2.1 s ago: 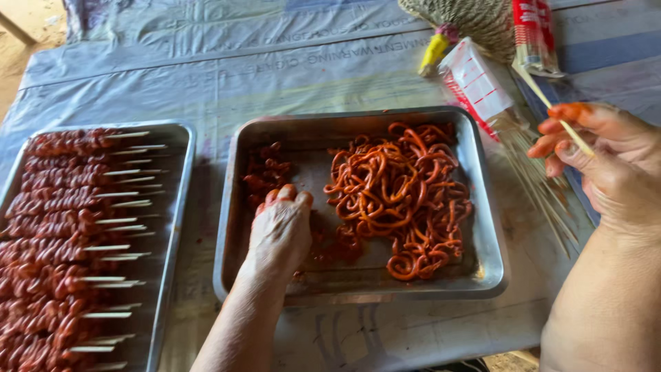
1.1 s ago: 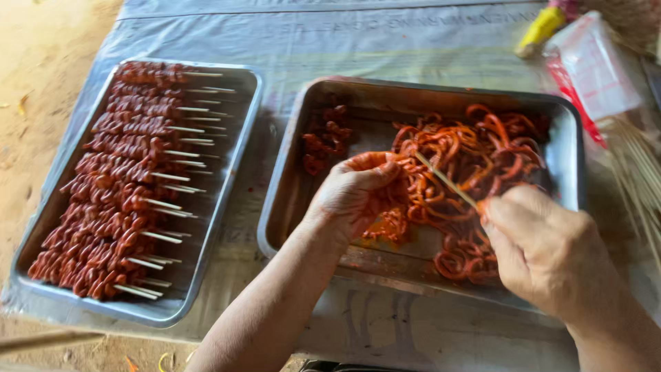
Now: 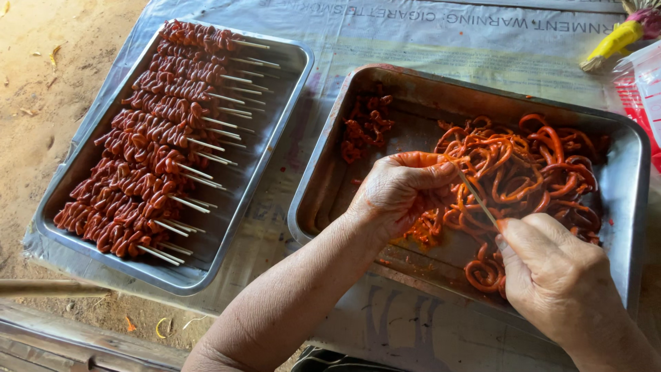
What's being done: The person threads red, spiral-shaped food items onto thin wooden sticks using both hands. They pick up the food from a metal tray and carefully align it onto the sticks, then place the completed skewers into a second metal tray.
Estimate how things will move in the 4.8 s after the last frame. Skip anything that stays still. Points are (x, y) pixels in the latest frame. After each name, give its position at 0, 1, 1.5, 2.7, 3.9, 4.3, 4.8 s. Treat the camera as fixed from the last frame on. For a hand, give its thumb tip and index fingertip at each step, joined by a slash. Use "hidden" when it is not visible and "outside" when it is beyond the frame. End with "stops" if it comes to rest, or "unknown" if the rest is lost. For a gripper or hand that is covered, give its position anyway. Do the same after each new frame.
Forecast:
short red intestine strand: (450, 172) (453, 166) (456, 167) (454, 177) (458, 180) (467, 178) (453, 170)
left hand: (449, 166)/(456, 169) (436, 152)/(442, 148) (441, 160)/(443, 150) (437, 164)/(443, 161) (456, 174)/(453, 159) (446, 164)/(459, 168) (432, 150)/(443, 154)
right hand: (504, 243)/(503, 230) (508, 240)/(506, 223) (521, 245)/(517, 224) (523, 237)/(521, 226) (499, 245)/(497, 231) (512, 233)/(512, 224) (505, 244)/(506, 232)

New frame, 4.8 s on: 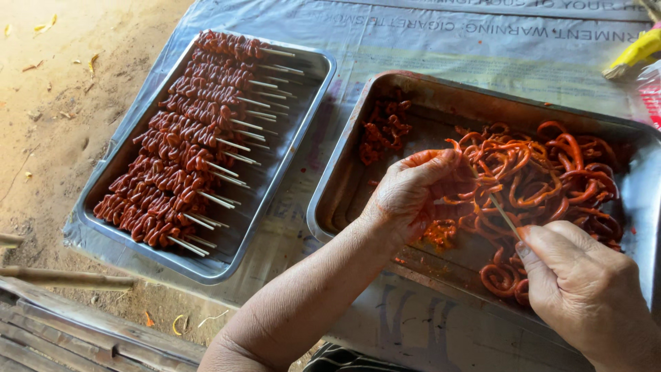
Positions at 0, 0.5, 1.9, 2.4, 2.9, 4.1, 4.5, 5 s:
wooden skewer: (501, 211) (503, 213) (498, 215) (502, 218) (496, 213) (479, 186) (557, 138) (574, 136)
short red intestine strand: (471, 174) (472, 178) (474, 181) (478, 181) (474, 185) (477, 186) (570, 191) (588, 184)
left hand: (450, 153)/(462, 159) (454, 159)/(459, 163) (460, 163)/(466, 168) (459, 164)/(461, 169) (456, 163)/(462, 163) (471, 173)/(479, 171) (439, 144)/(441, 139) (422, 193)/(427, 182)
right hand: (524, 249)/(525, 236) (527, 251)/(529, 234) (524, 253)/(524, 237) (530, 255)/(530, 235) (520, 249)/(519, 230) (515, 236)/(513, 221) (583, 223)/(584, 217) (600, 208)/(602, 211)

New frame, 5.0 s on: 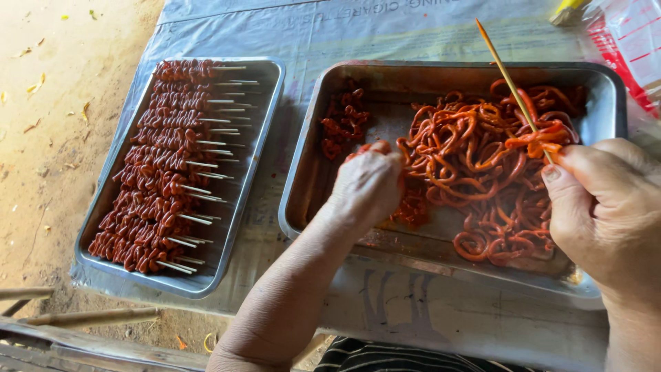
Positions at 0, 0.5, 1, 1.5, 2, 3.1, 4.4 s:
wooden skewer: (515, 95) (535, 81) (534, 82) (510, 113) (499, 124) (449, 169) (449, 159)
short red intestine strand: (538, 141) (555, 127) (553, 131) (535, 158) (525, 170) (487, 199) (476, 191)
long red intestine strand: (403, 155) (413, 118) (438, 120) (392, 157) (391, 160) (385, 144) (423, 156)
left hand: (393, 179)/(396, 168) (391, 82)/(404, 92) (421, 131)/(438, 99) (386, 204)/(410, 197) (410, 205)/(408, 192) (368, 123)/(387, 124) (408, 141)/(426, 146)
right hand: (554, 162)/(557, 165) (568, 155)/(570, 153) (562, 153)/(571, 154) (552, 182)/(552, 178) (543, 193)/(542, 186) (509, 214)/(511, 203) (491, 210)/(495, 198)

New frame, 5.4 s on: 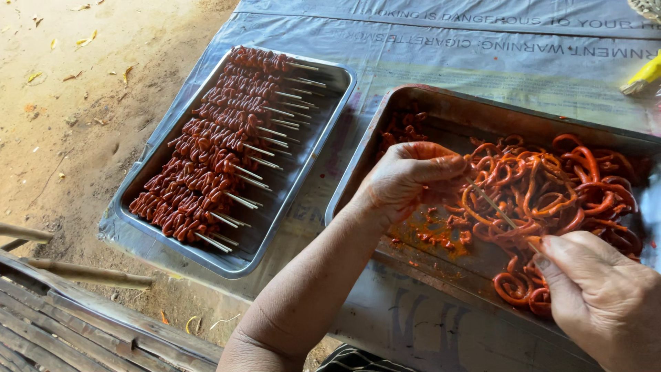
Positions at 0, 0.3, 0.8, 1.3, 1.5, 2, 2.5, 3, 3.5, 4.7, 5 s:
wooden skewer: (500, 212) (506, 204) (507, 202) (500, 210) (499, 210) (495, 210) (508, 194) (502, 202) (506, 211) (501, 214) (499, 212)
long red intestine strand: (465, 181) (463, 171) (462, 166) (451, 168) (450, 169) (467, 168) (478, 159) (458, 156) (461, 165) (455, 166) (462, 167)
left hand: (457, 153)/(462, 158) (453, 159)/(462, 145) (458, 163)/(465, 155) (441, 145)/(446, 136) (444, 149)/(445, 138) (461, 158)/(462, 143) (458, 154)/(471, 156) (446, 136)/(460, 145) (453, 152)/(456, 153) (444, 146)/(446, 142) (449, 147)/(453, 143)

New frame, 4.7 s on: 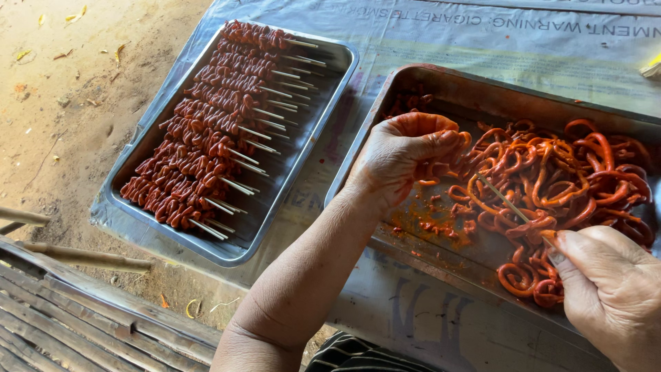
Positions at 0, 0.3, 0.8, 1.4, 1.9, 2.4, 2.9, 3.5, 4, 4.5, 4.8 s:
wooden skewer: (508, 204) (506, 202) (504, 197) (515, 193) (517, 194) (516, 200) (522, 193) (516, 201) (506, 208) (522, 194) (515, 197)
short red intestine strand: (534, 226) (532, 227) (528, 223) (538, 220) (540, 221) (539, 219) (546, 220) (543, 225) (531, 231) (546, 223) (539, 226)
long red intestine strand: (461, 153) (468, 154) (477, 158) (475, 149) (478, 149) (475, 156) (476, 145) (470, 155) (469, 170) (489, 156) (481, 157)
left hand: (450, 132)/(452, 128) (455, 133)/(459, 129) (469, 142)/(483, 143) (451, 130)/(462, 139) (458, 132)/(467, 135) (459, 147)/(462, 144) (459, 142)/(461, 132) (458, 142)/(457, 132) (466, 168)/(467, 158) (461, 141)/(470, 171) (455, 135)/(466, 138)
right hand: (553, 248)/(552, 234) (551, 246)/(554, 234) (548, 249)/(551, 236) (558, 243)/(559, 230) (562, 241)/(564, 228) (559, 239)/(562, 228) (563, 242)/(564, 230) (558, 244)/(561, 231) (547, 250)/(552, 237) (564, 247)/(566, 234) (558, 248)/(557, 235)

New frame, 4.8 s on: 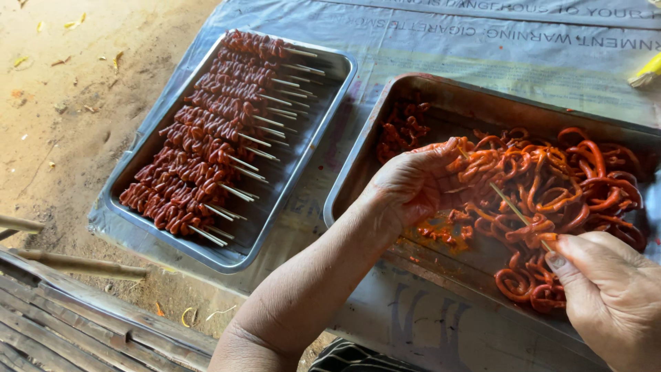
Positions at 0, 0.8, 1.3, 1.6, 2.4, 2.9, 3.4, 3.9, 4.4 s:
wooden skewer: (509, 203) (514, 206) (524, 199) (514, 207) (507, 209) (513, 202) (514, 202) (509, 202) (524, 203)
left hand: (451, 142)/(462, 145) (456, 148)/(461, 149) (463, 154)/(474, 146) (445, 139)/(450, 134) (463, 157)/(465, 146) (448, 140)/(457, 151) (449, 143)/(457, 140) (458, 148)/(466, 148) (461, 155)/(469, 148)
right hand: (551, 251)/(550, 239) (555, 245)/(559, 232) (563, 245)/(563, 236) (558, 249)/(560, 237) (551, 252)/(550, 239) (557, 248)/(557, 234) (557, 249)/(557, 237) (552, 250)/(548, 233) (564, 253)/(564, 238)

